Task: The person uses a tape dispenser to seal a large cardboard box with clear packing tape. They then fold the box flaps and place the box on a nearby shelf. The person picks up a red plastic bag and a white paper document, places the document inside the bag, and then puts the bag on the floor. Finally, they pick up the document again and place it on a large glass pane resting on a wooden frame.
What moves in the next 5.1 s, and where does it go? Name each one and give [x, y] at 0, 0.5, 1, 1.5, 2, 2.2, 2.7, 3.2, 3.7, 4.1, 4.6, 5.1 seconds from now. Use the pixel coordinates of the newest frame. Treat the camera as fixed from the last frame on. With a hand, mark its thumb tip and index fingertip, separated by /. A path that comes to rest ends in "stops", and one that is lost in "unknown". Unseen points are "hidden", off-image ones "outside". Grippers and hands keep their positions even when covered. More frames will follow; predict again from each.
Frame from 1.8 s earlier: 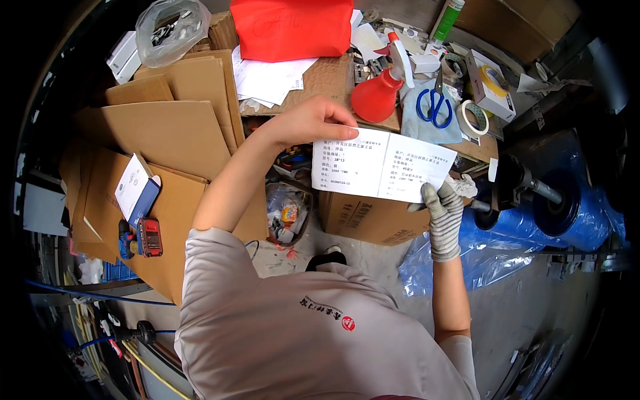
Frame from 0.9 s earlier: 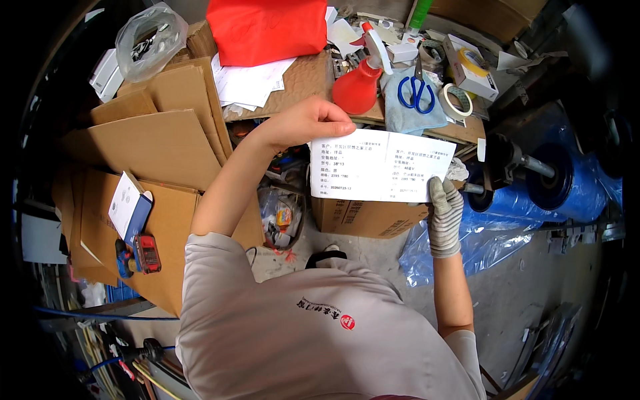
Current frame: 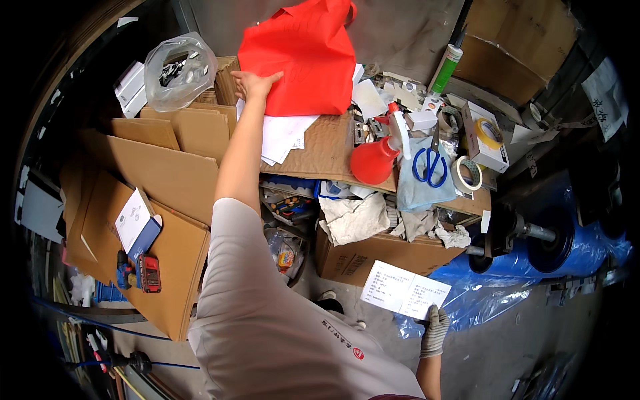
red fabric tote bag: [298, 62] [300, 40] [176, 192] [213, 376] outside outside outside outside outside outside outside outside
white printed label sheet: [404, 291] [402, 289] [366, 287] [274, 393] [218, 380] [205, 384] outside [219, 377] outside outside outside [221, 399]
left hand: [282, 74]/[232, 74] [233, 10]/[233, 11] [125, 207]/[130, 192] [177, 374]/[176, 364] outside outside outside outside outside outside outside outside
right hand: [436, 306]/[427, 305] [432, 307]/[424, 307] [403, 291]/[398, 283] [298, 395]/[294, 391] [196, 372]/[192, 364] [185, 379]/[181, 372] outside [176, 374]/[171, 357] outside outside outside [212, 397]/[207, 390]

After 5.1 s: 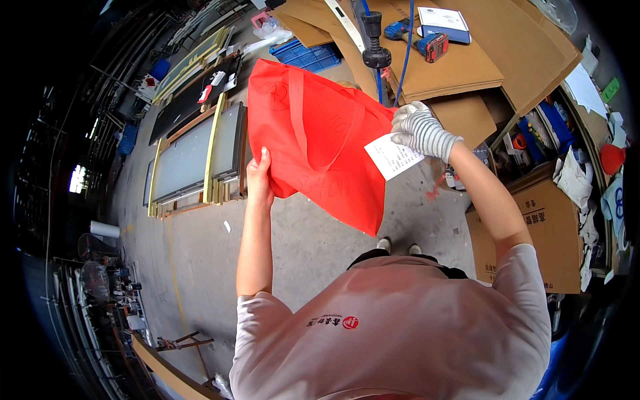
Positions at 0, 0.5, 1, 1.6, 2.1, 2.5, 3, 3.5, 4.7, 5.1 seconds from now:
red fabric tote bag: [320, 140] [319, 150] [329, 146] [343, 157] [419, 203] [427, 209] [407, 198] [328, 194] [262, 150] [265, 115]
white printed label sheet: [394, 155] [410, 143] [416, 140] [421, 161] [450, 218] [469, 223] [426, 208] [381, 194] [339, 154] [287, 135]
left hand: [263, 148]/[274, 144] [256, 164]/[265, 160] [269, 156]/[277, 153] [262, 177]/[280, 167] [395, 204]/[398, 195] [397, 197]/[406, 188] [384, 202]/[380, 192] [302, 183]/[303, 192] [255, 171]/[257, 163] [251, 133]/[255, 129]
right hand: [396, 142]/[396, 136] [421, 109]/[414, 108] [433, 107]/[424, 106] [435, 146]/[429, 142] [468, 214]/[459, 205] [488, 223]/[483, 212] [467, 181]/[460, 176] [398, 186]/[393, 185] [337, 132]/[333, 133] [292, 137]/[299, 106]

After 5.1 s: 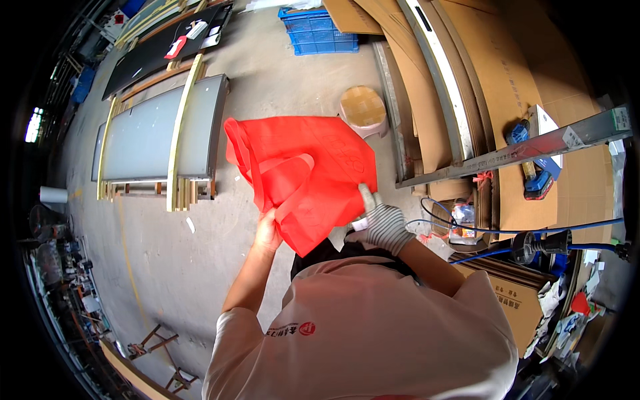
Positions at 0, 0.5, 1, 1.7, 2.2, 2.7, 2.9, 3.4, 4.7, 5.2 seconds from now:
red fabric tote bag: [305, 178] [351, 137] [379, 179] [400, 235] [338, 191] [275, 83] [259, 57] [232, 38] [282, 0] [300, 24]
white printed label sheet: [345, 232] [364, 206] [367, 252] [381, 335] [375, 248] [302, 107] [290, 87] [307, 40] [310, 0] [312, 5]
left hand: [281, 208]/[281, 190] [286, 142]/[285, 120] [312, 153]/[319, 136] [376, 183]/[383, 185] [290, 160]/[290, 164] [254, 109]/[250, 105] [240, 74]/[261, 87] [217, 51]/[214, 50] [273, 8]/[273, 8] [299, 27]/[300, 27]
right hand: [353, 238]/[367, 183] [390, 153]/[382, 147] [387, 204]/[380, 196] [418, 299]/[408, 284] [398, 214]/[393, 212] [314, 70]/[308, 75] [289, 55]/[289, 60] [290, 26]/[293, 32] outside [311, 2]/[311, 2]

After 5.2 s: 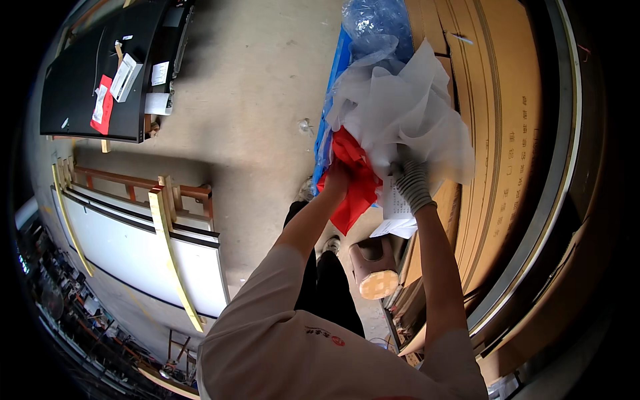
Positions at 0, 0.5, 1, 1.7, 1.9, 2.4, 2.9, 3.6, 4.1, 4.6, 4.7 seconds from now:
red fabric tote bag: [352, 180] [344, 203] [349, 212] stops
white printed label sheet: [396, 198] [380, 242] [346, 334] [279, 364] [294, 374] [342, 394] [350, 397] outside [366, 395] [392, 392] [394, 392]
white foam wrapping sheet: [405, 115] [382, 132] [383, 191] stops
left hand: [347, 173]/[348, 161] [340, 178]/[342, 169] [315, 231]/[332, 217] [340, 328]/[348, 319] [339, 356]/[344, 346] [342, 391]/[347, 384] [358, 395]/[358, 393] outside/[376, 399] [409, 397]/[410, 396] [450, 384]/[455, 383] [456, 380]/[463, 378]
right hand: [396, 165]/[397, 152] [382, 208]/[387, 181] [354, 314]/[361, 298] [300, 367]/[300, 364] [306, 380]/[306, 379] outside outside/[352, 399] outside outside/[359, 399] [386, 398]/[385, 397] [389, 397]/[389, 396]

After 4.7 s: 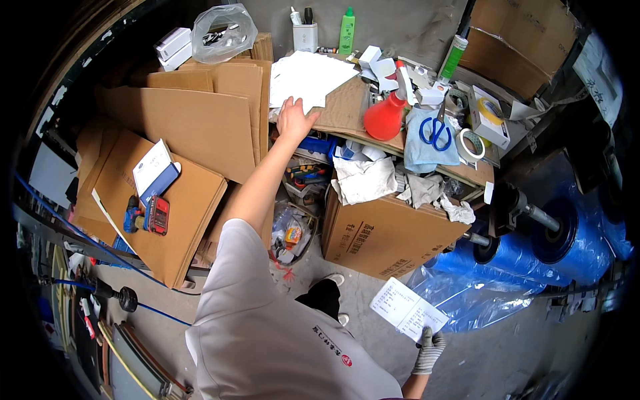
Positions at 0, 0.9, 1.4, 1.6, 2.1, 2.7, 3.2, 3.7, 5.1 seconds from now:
white printed label sheet: [408, 310] [396, 269] [390, 268] [390, 267] [405, 255] [426, 301] outside outside hidden
left hand: [316, 116]/[300, 101] [311, 131]/[320, 116] [310, 129]/[318, 117] [310, 129]/[318, 117] [314, 126]/[314, 111] [433, 245]/[449, 237] outside outside unknown
right hand: [427, 329]/[426, 329] [419, 281]/[417, 281] [415, 281]/[413, 284] [415, 281]/[413, 284] [428, 278]/[422, 279] [438, 335]/[433, 329] outside outside unknown

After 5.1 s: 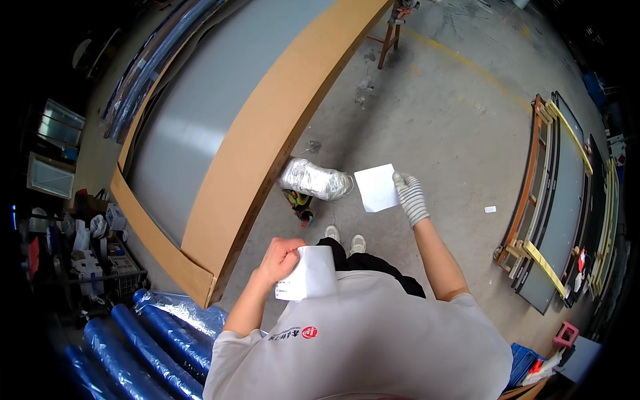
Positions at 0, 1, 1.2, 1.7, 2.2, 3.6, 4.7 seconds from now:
white printed label sheet: [308, 274] [327, 178] [303, 176] [289, 196] [288, 194] [313, 196] [217, 341]
single white printed sticker: [376, 188] [337, 139] [325, 124] [311, 126] [299, 135] [312, 116] hidden
left hand: [304, 252]/[311, 246] [336, 144]/[318, 136] [300, 153]/[265, 127] [290, 172]/[250, 145] [291, 171]/[252, 144] [284, 180]/[258, 176] [215, 350]/[214, 347]
right hand: [394, 173]/[392, 176] [347, 138]/[341, 136] [333, 124]/[329, 124] [314, 118]/[310, 121] [309, 131]/[312, 136] [287, 146]/[288, 161] [217, 340]/[216, 337]

